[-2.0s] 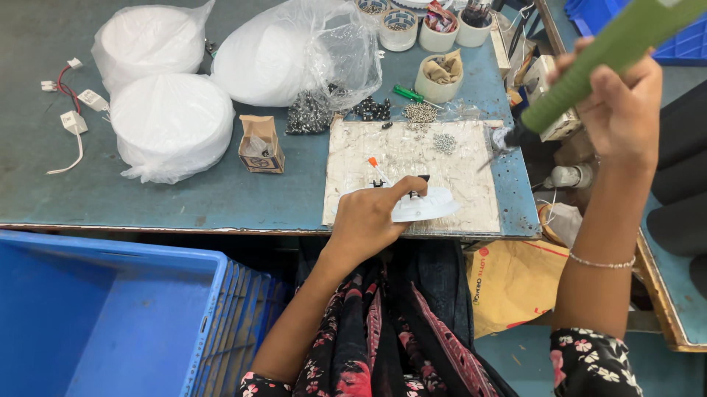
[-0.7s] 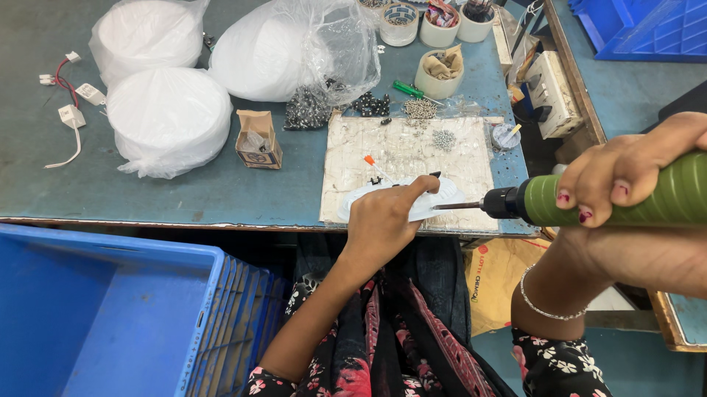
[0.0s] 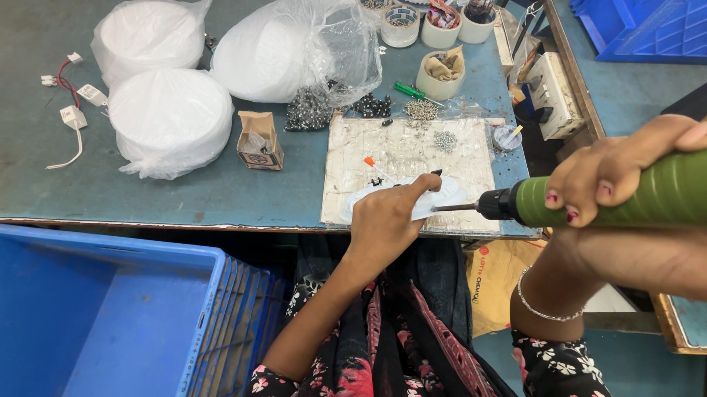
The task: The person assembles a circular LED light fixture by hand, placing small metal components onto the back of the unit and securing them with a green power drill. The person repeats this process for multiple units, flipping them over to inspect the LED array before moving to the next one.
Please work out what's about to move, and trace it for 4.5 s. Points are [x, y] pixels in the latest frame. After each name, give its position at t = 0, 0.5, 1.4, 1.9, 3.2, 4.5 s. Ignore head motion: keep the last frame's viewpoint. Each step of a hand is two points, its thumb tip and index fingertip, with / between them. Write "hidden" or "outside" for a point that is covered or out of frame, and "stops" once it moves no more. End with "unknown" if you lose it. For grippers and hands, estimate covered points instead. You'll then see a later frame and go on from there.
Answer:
green electric screwdriver: [619, 196] [625, 198] [633, 185] [629, 182] [508, 63] [508, 63]
round white LED light fixture: [403, 200] [404, 200] [404, 198] [398, 207] [378, 200] [379, 195]
left hand: [420, 214]/[433, 185] [422, 215]/[433, 186] [425, 208]/[430, 183] [405, 222]/[430, 194] [386, 228]/[363, 196] [355, 204]/[375, 187]
right hand: outside/[663, 161] outside/[649, 196] outside/[640, 151] outside/[649, 137] [394, 187]/[393, 177] [387, 186]/[385, 181]

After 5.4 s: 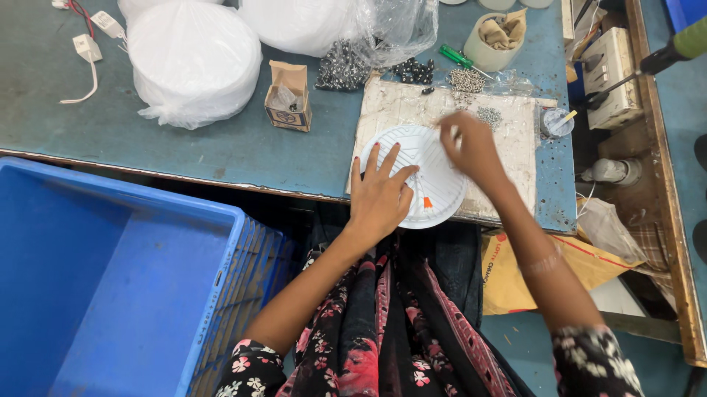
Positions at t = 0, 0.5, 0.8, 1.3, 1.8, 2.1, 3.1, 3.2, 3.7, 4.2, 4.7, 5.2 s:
green electric screwdriver: [690, 42] [690, 42] [690, 42] [690, 42] [690, 42] [690, 42] [690, 42] [666, 53] [602, 52] [535, 53] [504, 67] [520, 59]
small black cable clamp: [428, 90] [429, 97] [421, 168] [415, 175] [414, 175] [415, 179] stops
left hand: [405, 187]/[415, 167] [417, 189]/[411, 172] [421, 195]/[414, 171] [420, 196]/[413, 170] [410, 179]/[412, 171] [412, 184]/[412, 178] stops
right hand: [441, 132]/[438, 126] [432, 99]/[433, 92] [431, 171]/[428, 161] [428, 179]/[422, 174] [433, 179]/[423, 174] [432, 181]/[424, 178] [694, 91]/[696, 58] outside/[694, 29] [660, 72]/[564, 49] [575, 81]/[512, 73] [544, 93]/[490, 81] [562, 87]/[504, 76]

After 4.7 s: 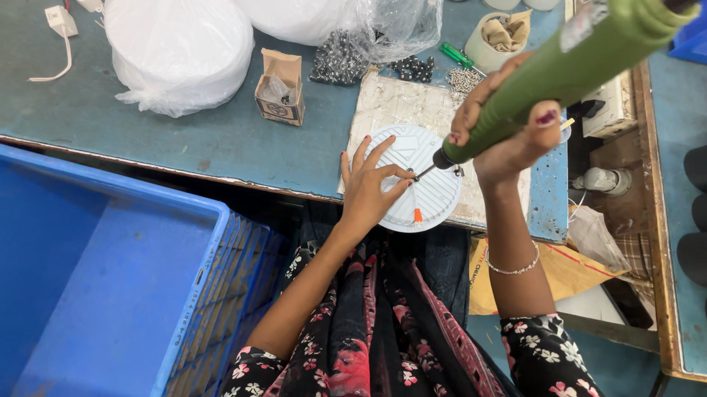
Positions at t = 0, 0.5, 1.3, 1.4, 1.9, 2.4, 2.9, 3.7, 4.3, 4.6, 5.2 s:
green electric screwdriver: [536, 86] [555, 80] [551, 85] [549, 89] [532, 86] [541, 88] [561, 90] [542, 95] [548, 80] [544, 82] [529, 88]
left hand: [409, 186]/[409, 182] [410, 189]/[409, 182] [408, 191]/[407, 184] [407, 191]/[407, 184] [399, 188]/[406, 184] [373, 180]/[393, 162] [374, 182]/[396, 168] [374, 180]/[395, 166] [375, 181]/[395, 170] stops
right hand: [554, 106]/[497, 89] [573, 102]/[511, 85] [583, 110]/[510, 91] [584, 116]/[508, 93] [565, 120]/[493, 97] [580, 120]/[495, 93] [607, 113]/[520, 92] [572, 131]/[500, 102] [577, 104]/[503, 87] [569, 106]/[501, 90] [579, 108]/[480, 103]

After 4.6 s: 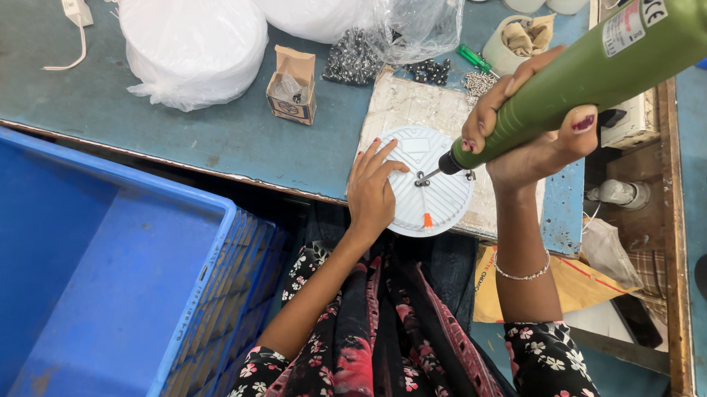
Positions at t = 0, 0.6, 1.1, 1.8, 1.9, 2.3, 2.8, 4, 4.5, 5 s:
green electric screwdriver: [563, 86] [547, 91] [572, 75] hidden hidden hidden hidden outside stops
round white LED light fixture: [421, 181] [421, 182] [421, 185] [310, 162] [223, 167] [79, 281] [190, 266] hidden hidden hidden
left hand: [382, 180]/[402, 173] [382, 183]/[403, 174] [402, 210]/[413, 203] [264, 161]/[257, 141] [147, 171]/[161, 167] [9, 291]/[36, 303] [161, 269]/[179, 282] outside outside outside
right hand: [590, 113]/[517, 93] [600, 116]/[494, 106] [656, 101]/[534, 83] [638, 195]/[634, 168] [593, 181]/[590, 162] [513, 194]/[512, 188] [513, 226]/[509, 228] [504, 207]/[508, 216] [490, 224]/[497, 232] [536, 201]/[539, 201]

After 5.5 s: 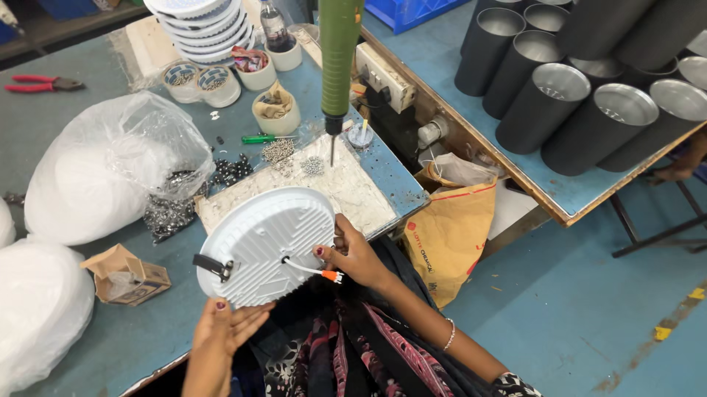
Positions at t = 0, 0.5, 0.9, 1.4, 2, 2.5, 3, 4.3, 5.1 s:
round white LED light fixture: [267, 247] [277, 252] [275, 253] [274, 252] [273, 254] [273, 254] [274, 256] [275, 261] [274, 261]
left hand: [223, 302]/[242, 289] [237, 296]/[261, 293] [236, 296]/[262, 294] [237, 294]/[260, 293] [237, 294]/[260, 297] [237, 298]/[261, 298] [237, 298]/[263, 300] [238, 303]/[266, 310] [237, 304]/[264, 308]
right hand: [320, 250]/[320, 225] [318, 249]/[321, 234] [316, 249]/[319, 236] [315, 249]/[322, 236] [313, 249]/[319, 237] [312, 248]/[321, 240] stops

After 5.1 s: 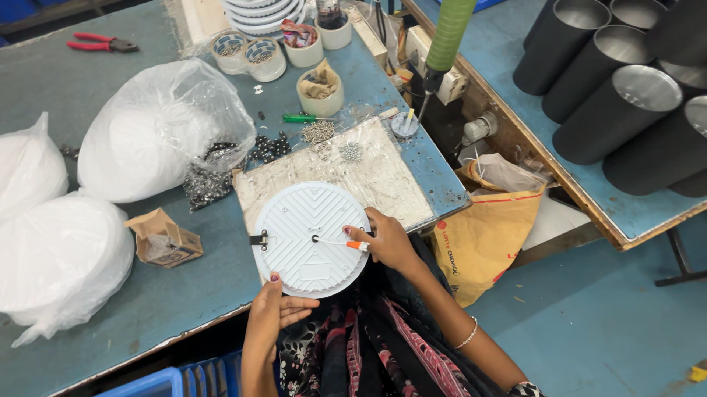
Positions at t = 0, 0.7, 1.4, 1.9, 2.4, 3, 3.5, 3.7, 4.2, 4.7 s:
round white LED light fixture: [310, 239] [322, 243] [321, 242] [326, 242] [319, 242] [325, 236] [307, 241] [316, 239] [314, 231] [320, 233]
left hand: [272, 276]/[295, 283] [286, 272]/[310, 288] [286, 270]/[304, 299] [283, 272]/[291, 294] [126, 306]/[131, 301] [321, 254]/[296, 218] [308, 240]/[304, 229] [304, 237]/[307, 227] [299, 235]/[301, 221] [318, 227]/[308, 222]
right hand: [345, 232]/[357, 228] [354, 221]/[362, 221] [351, 216]/[368, 224] [355, 221]/[368, 224] [350, 221]/[369, 225] [364, 210]/[371, 207] [564, 238]/[526, 214] [330, 218]/[327, 202] [339, 225]/[331, 208] [331, 217]/[322, 198]

